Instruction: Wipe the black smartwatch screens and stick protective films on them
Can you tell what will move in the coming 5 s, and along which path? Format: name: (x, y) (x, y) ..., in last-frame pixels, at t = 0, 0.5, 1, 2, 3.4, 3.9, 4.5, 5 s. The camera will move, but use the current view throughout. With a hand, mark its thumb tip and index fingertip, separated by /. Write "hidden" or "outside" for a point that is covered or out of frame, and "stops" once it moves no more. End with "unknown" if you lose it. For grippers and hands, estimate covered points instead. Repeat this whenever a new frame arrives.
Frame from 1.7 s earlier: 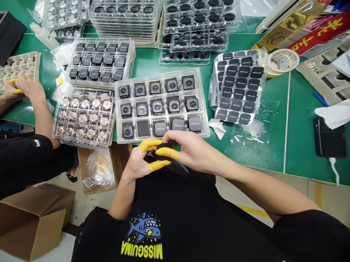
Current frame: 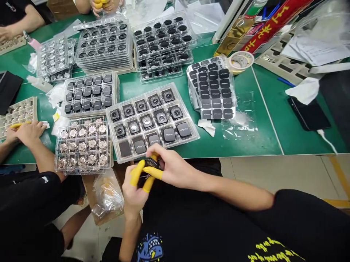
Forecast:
black smartwatch: (150, 164) (180, 156) (180, 163) (172, 157) (171, 161) (172, 157) (173, 160) (171, 166)
clear strip of protective films: (149, 179) (189, 173) (192, 181) (190, 169) (185, 183) (185, 182) (183, 184) (182, 189)
small white wiping cloth: (207, 127) (207, 127) (207, 127) (207, 127) (178, 159) (194, 150) (189, 156) (177, 162)
left hand: (152, 176)/(144, 164) (183, 172)/(179, 159) (189, 183)/(180, 156) (176, 167)/(162, 148) (188, 180)/(177, 152) (183, 176)/(170, 149) (184, 179)/(172, 151) (189, 185)/(180, 157)
right hand: (144, 170)/(147, 160) (181, 155)/(182, 155) (182, 161)/(183, 160) (247, 114)/(254, 115) (192, 168)/(175, 167) (201, 145)/(188, 142) (204, 155)/(189, 158) (189, 173)/(175, 172)

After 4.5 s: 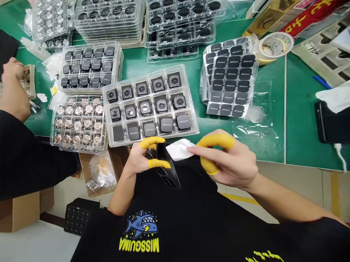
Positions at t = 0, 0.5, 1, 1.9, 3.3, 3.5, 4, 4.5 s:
clear strip of protective films: (169, 175) (167, 180) (168, 176) (170, 176) (168, 180) (167, 179) (166, 177) (162, 182)
small white wiping cloth: (180, 149) (166, 154) (187, 136) (177, 157) (176, 157) (170, 160) (168, 153) (164, 162)
left hand: (170, 171)/(164, 142) (174, 177)/(171, 149) (167, 169)/(161, 139) (172, 172)/(168, 141) (168, 170)/(162, 139) (168, 171)/(164, 141) (170, 170)/(163, 141) (165, 177)/(166, 146)
right hand: (196, 151)/(179, 151) (176, 166)/(163, 163) (197, 134)/(186, 133) (169, 158)/(171, 145) (178, 154)/(163, 153) (173, 164)/(162, 155) (176, 155)/(161, 153) (175, 169)/(165, 167)

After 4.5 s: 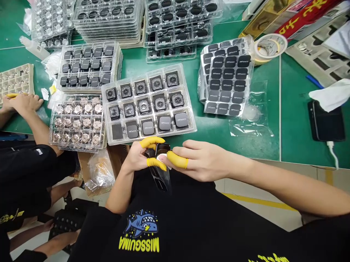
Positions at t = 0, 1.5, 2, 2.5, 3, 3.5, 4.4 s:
black smartwatch: (162, 151) (158, 145) (158, 145) (157, 145) (157, 147) (156, 141) (149, 128)
clear strip of protective films: (161, 178) (161, 172) (163, 173) (161, 170) (163, 174) (171, 172) (131, 180)
small white wiping cloth: (163, 159) (161, 136) (170, 153) (161, 137) (165, 154) (167, 144) (146, 120)
left hand: (164, 173)/(164, 143) (163, 163)/(158, 135) (161, 168)/(157, 134) (162, 164)/(157, 135) (163, 170)/(157, 136) (156, 144)/(153, 141) (124, 151)/(128, 147)
right hand: (173, 165)/(164, 164) (170, 144)/(154, 143) (182, 159)/(165, 156) (169, 144)/(156, 142) (173, 161)/(159, 159) (171, 142)/(158, 133) (148, 126)/(143, 120)

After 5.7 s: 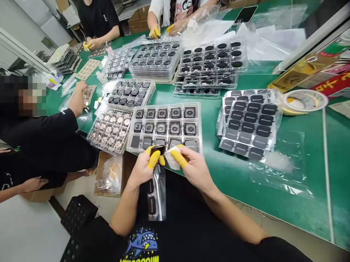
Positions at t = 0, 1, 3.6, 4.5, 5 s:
black smartwatch: (157, 151) (149, 135) (96, 135) (139, 142) (157, 143)
clear strip of protective films: (156, 194) (134, 167) hidden (125, 172) (144, 167)
small white wiping cloth: (172, 159) (160, 123) (117, 100) (138, 145) (156, 134)
left hand: (160, 153)/(164, 153) (145, 133)/(157, 131) (91, 123)/(102, 118) (137, 138)/(146, 136) (160, 149)/(161, 132)
right hand: (172, 152)/(170, 158) (164, 124)/(156, 123) (114, 101)/(120, 101) (141, 146)/(137, 144) (159, 138)/(156, 134)

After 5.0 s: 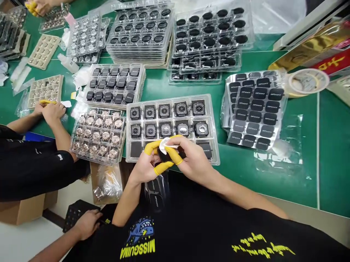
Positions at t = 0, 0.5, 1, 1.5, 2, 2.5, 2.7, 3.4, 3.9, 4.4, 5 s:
black smartwatch: (165, 154) (161, 158) (160, 158) (161, 156) (162, 161) (159, 159) (160, 160) (159, 158) (155, 161) (163, 165) (159, 175)
clear strip of protective films: (157, 191) (155, 187) (155, 190) (157, 193) (160, 191) (160, 192) (161, 194) (162, 193) (161, 196) (168, 207) (179, 212)
small white wiping cloth: (164, 146) (161, 158) (159, 156) (181, 150) (160, 152) (168, 158) (159, 159) (156, 149) (155, 162) (166, 173) (226, 151)
left hand: (172, 164)/(167, 139) (168, 170)/(165, 148) (168, 170)/(166, 153) (163, 171)/(160, 146) (167, 181)/(164, 149) (161, 177)/(158, 148) (164, 180)/(161, 150) (163, 178)/(159, 149) (167, 183)/(162, 153) (166, 185)/(160, 153) (162, 189)/(152, 162)
right hand: (168, 150)/(166, 148) (165, 158)/(158, 158) (165, 157)/(158, 158) (182, 150)/(178, 153) (164, 154)/(162, 152) (172, 158)/(168, 159) (164, 157)/(161, 157) (163, 152)/(161, 151) (162, 160)/(158, 160) (175, 172)/(170, 171) (225, 153)/(228, 153)

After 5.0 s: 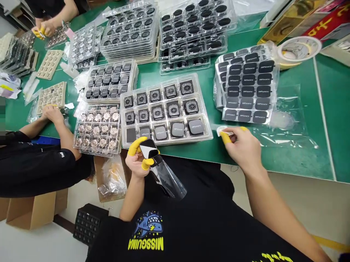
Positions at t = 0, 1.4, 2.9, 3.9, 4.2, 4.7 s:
black smartwatch: (149, 148) (151, 156) (144, 148) (155, 153) (163, 156) (162, 158)
clear strip of protective films: (169, 180) (171, 174) (165, 164) (161, 178) (166, 183) (164, 183)
black protective film with logo: hidden hidden hidden (174, 147) (161, 156) (160, 157)
left hand: (152, 160)/(143, 139) (158, 166)/(139, 148) (147, 155)/(139, 142) (162, 169)/(151, 143) (170, 173)/(158, 149) (168, 173)/(160, 148)
right hand: (222, 133)/(224, 132) (160, 158)/(163, 158) (158, 161)/(157, 161) (174, 164)/(176, 165) (157, 148)/(166, 151) (157, 151)/(163, 155)

